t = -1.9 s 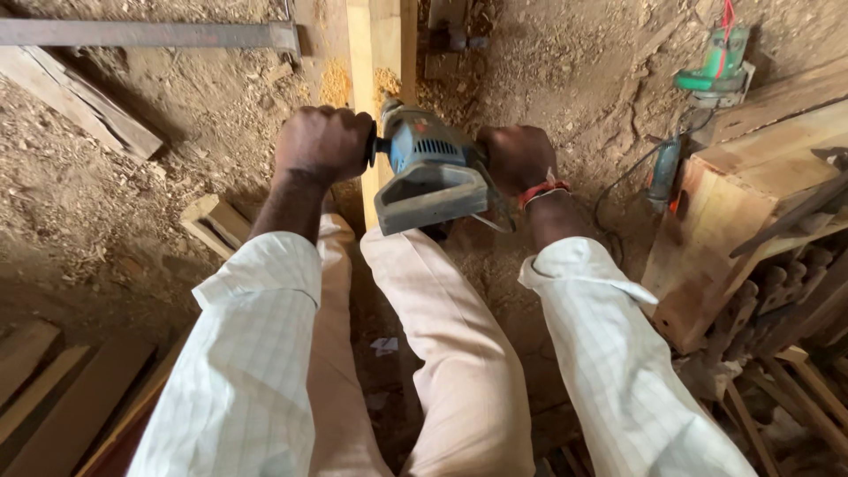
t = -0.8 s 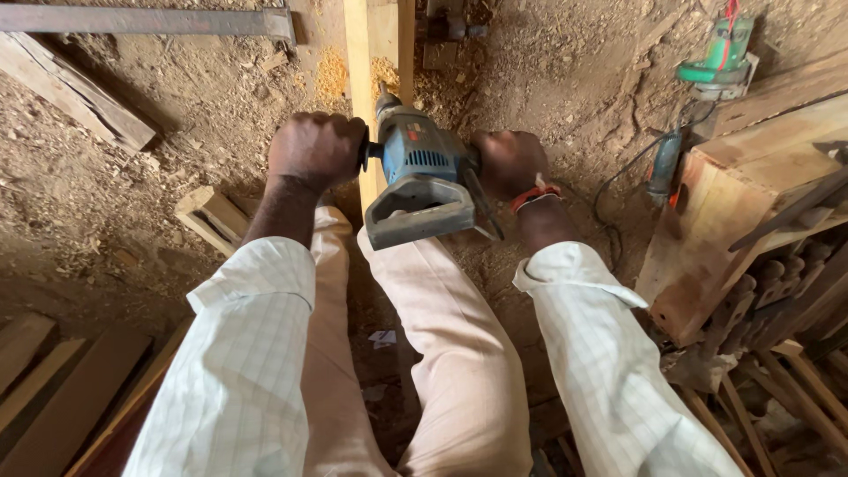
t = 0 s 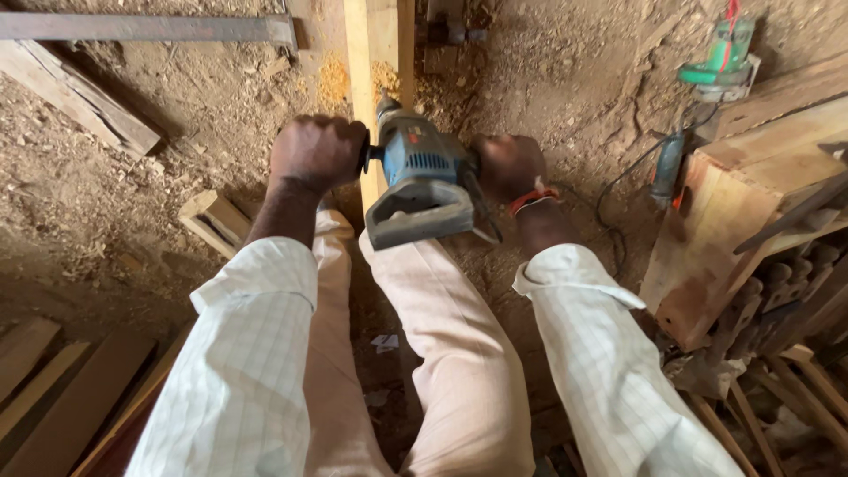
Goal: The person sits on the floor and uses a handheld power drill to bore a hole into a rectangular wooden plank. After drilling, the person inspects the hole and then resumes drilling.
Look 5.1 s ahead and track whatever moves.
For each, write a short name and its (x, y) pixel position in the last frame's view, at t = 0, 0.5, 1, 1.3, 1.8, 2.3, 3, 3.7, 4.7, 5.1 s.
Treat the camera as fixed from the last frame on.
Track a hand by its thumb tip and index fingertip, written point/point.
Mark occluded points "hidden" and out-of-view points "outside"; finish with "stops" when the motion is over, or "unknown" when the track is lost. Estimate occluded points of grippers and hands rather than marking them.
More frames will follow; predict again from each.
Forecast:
left hand: (353, 137)/(337, 148) (346, 135)/(338, 145) (365, 142)/(335, 154) (360, 138)/(344, 142) (357, 132)/(334, 147) (344, 158)/(330, 175) (348, 143)/(338, 153) (361, 135)/(341, 144) (360, 132)/(344, 137) (368, 146)/(346, 152)

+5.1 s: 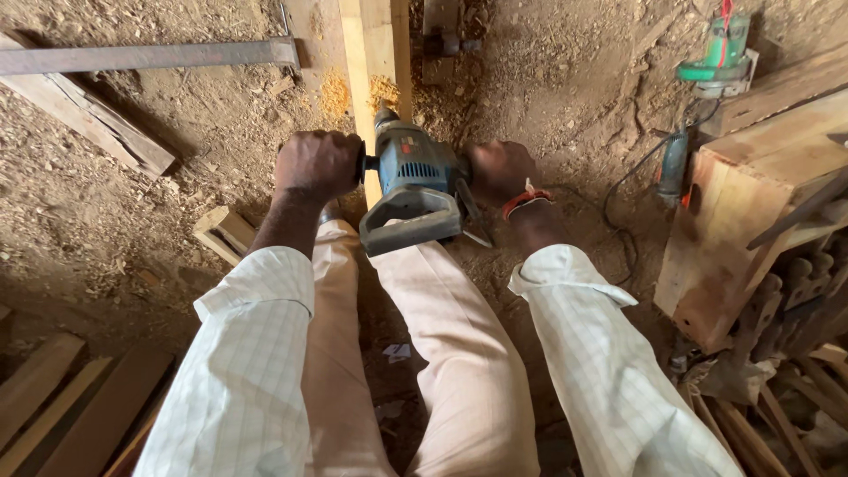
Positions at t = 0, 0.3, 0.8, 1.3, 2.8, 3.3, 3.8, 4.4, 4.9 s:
blue power drill: (412, 168) (413, 164) (413, 229) (397, 323) hidden outside outside (557, 200) (532, 110)
left hand: (367, 152)/(346, 158) (361, 150)/(347, 150) (361, 209)/(347, 206) (336, 314)/(319, 294) (539, 389)/(518, 371) (345, 365)/(329, 357) (306, 402)/(301, 399) (431, 317)/(416, 296) (421, 233)/(387, 224)
right hand: (460, 172)/(470, 163) (458, 176)/(465, 163) (465, 212)/(468, 197) (437, 287)/(438, 274) (459, 396)/(457, 382) (428, 387)/(424, 369) (457, 414)/(450, 386) (595, 211)/(590, 194) (578, 129)/(573, 104)

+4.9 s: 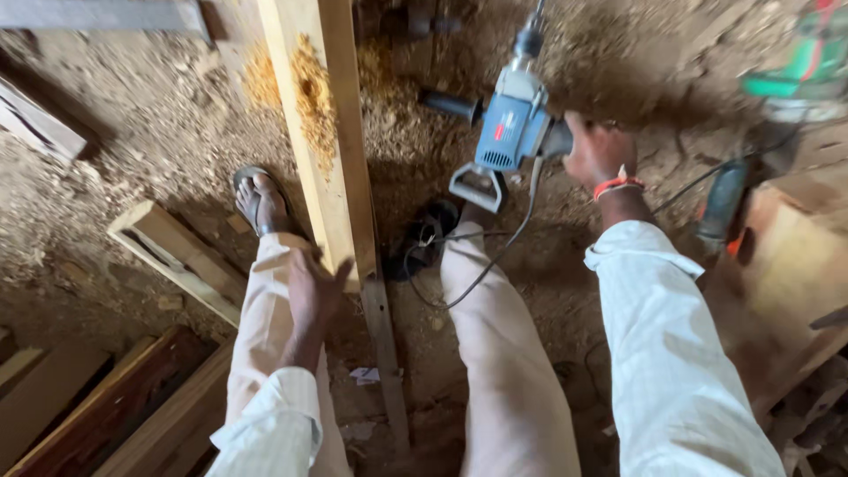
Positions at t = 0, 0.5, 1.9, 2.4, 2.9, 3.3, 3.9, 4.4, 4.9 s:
blue power drill: (509, 122) (497, 119) (472, 114) stops
long pale wooden beam: (322, 126) (319, 118) (345, 144) (311, 136) (332, 171) (345, 144) (382, 134) (378, 114) (373, 119)
left hand: (353, 264)/(313, 249) (358, 188)/(291, 154) (295, 195)/(336, 194) (291, 168)/(326, 165) (298, 187)/(334, 182) (314, 178)/(349, 182) (334, 197)/(319, 187) (342, 207)/(299, 176) (335, 178)/(316, 172)
right hand: (575, 151)/(571, 119) (529, 144)/(538, 119) (405, 186)/(359, 182) (342, 174)/(357, 166) (370, 177)/(356, 173) (364, 179)/(364, 174) (409, 173)/(384, 174) (404, 156)/(404, 153) (411, 153)/(393, 146)

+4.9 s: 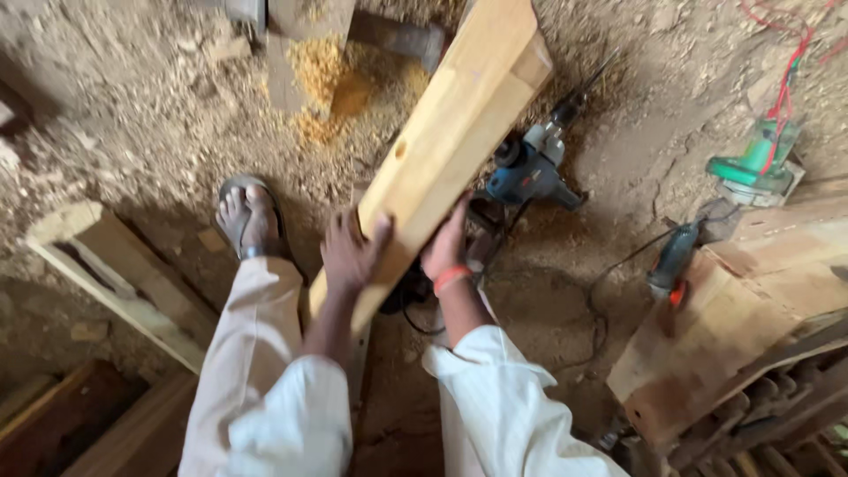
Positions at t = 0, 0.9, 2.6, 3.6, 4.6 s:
long pale wooden beam: (431, 152) (440, 177) (439, 181) (377, 144) (377, 144)
left hand: (398, 218)/(360, 202) (429, 267)/(384, 236) (409, 163)/(407, 174) (337, 450)/(343, 464) (372, 440)/(363, 386)
right hand: (472, 197)/(438, 182) (458, 213)/(459, 200) (434, 238)/(429, 221) (400, 261)/(403, 243) (380, 407)/(361, 378)

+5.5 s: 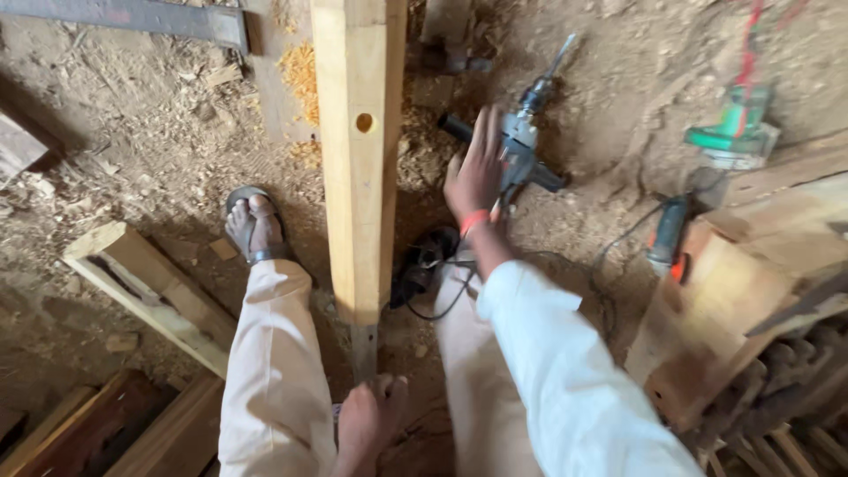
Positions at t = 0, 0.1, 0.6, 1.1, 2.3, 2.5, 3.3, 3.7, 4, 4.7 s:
left hand: (405, 374)/(394, 388) (405, 374)/(394, 384) (412, 359)/(404, 352) (402, 347)/(394, 340) (355, 416)/(335, 411) (305, 457)/(295, 423) (319, 464)/(301, 468) (319, 474)/outside (323, 462)/(309, 463) (334, 474)/outside
right hand: (459, 157)/(483, 112) (470, 111)/(484, 57) (474, 64)/(477, 50) (478, 77)/(480, 72) (420, 339)/(418, 323) (480, 351)/(468, 334) (425, 296)/(432, 256) (486, 351)/(488, 334) (473, 328)/(469, 297) (495, 412)/(492, 389)

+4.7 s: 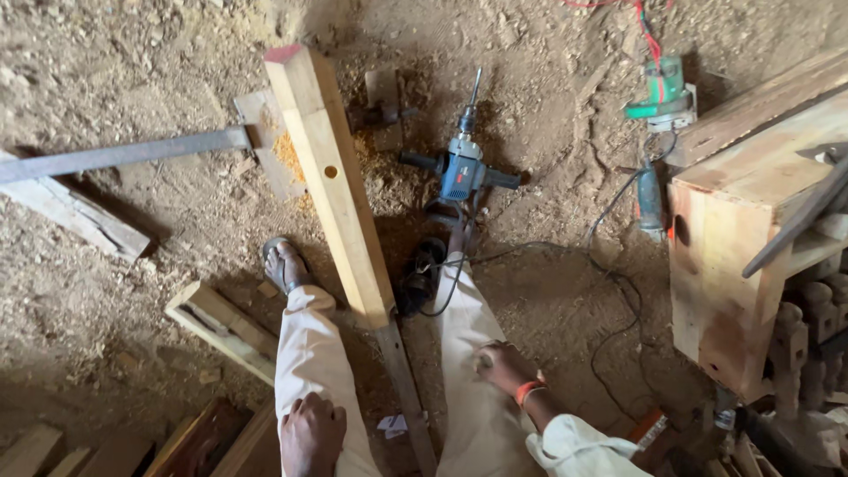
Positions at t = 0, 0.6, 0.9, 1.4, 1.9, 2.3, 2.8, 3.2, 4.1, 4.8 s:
blue power drill: (461, 170) (461, 170) (461, 170) (461, 170) (463, 170) (465, 176) (457, 174) (465, 262) outside (375, 322)
left hand: (339, 408)/(329, 420) (335, 395)/(326, 386) (337, 400)/(330, 391) (333, 401)/(328, 394) (330, 393)/(326, 387) (341, 400)/(335, 392) (362, 382)/(356, 376) (366, 358)/(346, 328) outside (303, 350)/(292, 335)
right hand: (479, 371)/(475, 354) outside outside (467, 441)/(452, 417) (490, 202)/(499, 173) (493, 189)/(494, 164) (502, 185)/(496, 167) (522, 271)/(510, 240) outside/(403, 464) (433, 280)/(429, 275)

